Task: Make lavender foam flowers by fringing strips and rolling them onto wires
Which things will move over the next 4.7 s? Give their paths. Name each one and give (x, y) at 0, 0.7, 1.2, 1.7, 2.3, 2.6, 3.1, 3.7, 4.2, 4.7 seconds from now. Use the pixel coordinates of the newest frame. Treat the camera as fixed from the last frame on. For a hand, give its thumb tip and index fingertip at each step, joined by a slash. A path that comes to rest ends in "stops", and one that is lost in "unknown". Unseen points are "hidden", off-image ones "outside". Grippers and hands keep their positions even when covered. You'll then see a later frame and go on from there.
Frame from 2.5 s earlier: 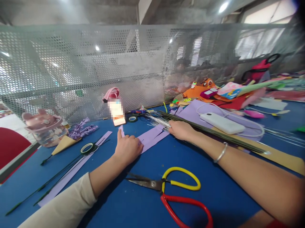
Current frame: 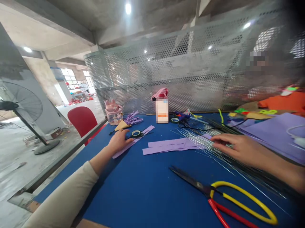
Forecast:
long lavender foam strip: (135, 141) (129, 140) (132, 150) (135, 155) (184, 138) (156, 146) (116, 155) (101, 153) (110, 162) (144, 164)
red and yellow handled scissors: (210, 192) (210, 192) (210, 192) (210, 192) (210, 192) (210, 192) (210, 192) (209, 191) (246, 178) (189, 120)
bunch of thin silver wires: (223, 152) outside stops
green floral tape roll: (136, 134) (131, 132) stops
left hand: (134, 138)/(131, 132) (131, 136)/(131, 137) (131, 137)/(133, 134) (130, 133)/(132, 130) (167, 154)/(169, 146) (161, 135)/(165, 152) (162, 142)/(164, 156) (150, 135)/(156, 145) (152, 135)/(159, 144) (170, 153)/(173, 153)
right hand: (214, 144)/(209, 141) (137, 142)/(136, 143) (144, 148)/(137, 147) (141, 148)/(139, 149) (187, 133)/(191, 135) (178, 133)/(179, 145) (174, 138)/(175, 147) (227, 215)/(200, 177) (236, 196)/(235, 178) (173, 132)/(177, 121)

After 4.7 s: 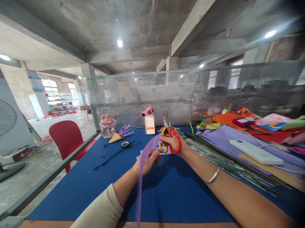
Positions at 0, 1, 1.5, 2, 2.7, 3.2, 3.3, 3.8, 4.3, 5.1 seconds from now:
long lavender foam strip: (142, 160) (135, 164) (138, 170) (137, 171) (134, 176) (134, 176) (136, 176) stops
red and yellow handled scissors: (168, 130) (163, 148) (162, 149) (160, 150) (161, 152) (160, 150) (161, 151) (161, 151) stops
left hand: (158, 153)/(160, 154) (143, 140)/(141, 145) (149, 144)/(147, 149) (149, 144)/(148, 149) (149, 147)/(148, 150) (149, 146)/(149, 149) stops
right hand: (159, 137)/(161, 131) (161, 155)/(157, 149) (161, 155)/(154, 150) (159, 156)/(154, 151) (157, 157)/(155, 152) (158, 162)/(155, 149) (159, 163)/(155, 149) (159, 165)/(155, 149) (160, 161)/(155, 150) (161, 159)/(157, 148)

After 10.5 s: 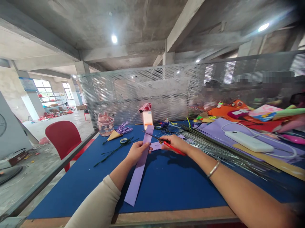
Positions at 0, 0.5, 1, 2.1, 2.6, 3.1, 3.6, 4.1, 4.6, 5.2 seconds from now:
long lavender foam strip: (141, 163) (141, 161) (141, 161) (142, 158) (142, 157) stops

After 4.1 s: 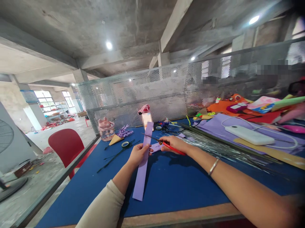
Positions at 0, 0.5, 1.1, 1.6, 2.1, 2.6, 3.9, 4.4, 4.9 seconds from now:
long lavender foam strip: (144, 158) (144, 158) (144, 157) (145, 154) (145, 154) (145, 154) (145, 152) (144, 148) (146, 149)

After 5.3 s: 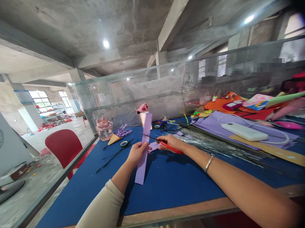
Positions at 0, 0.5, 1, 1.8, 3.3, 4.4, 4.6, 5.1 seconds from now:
long lavender foam strip: (144, 148) (143, 144) (144, 144) (144, 144) (144, 140) (146, 139) (145, 138) (145, 136)

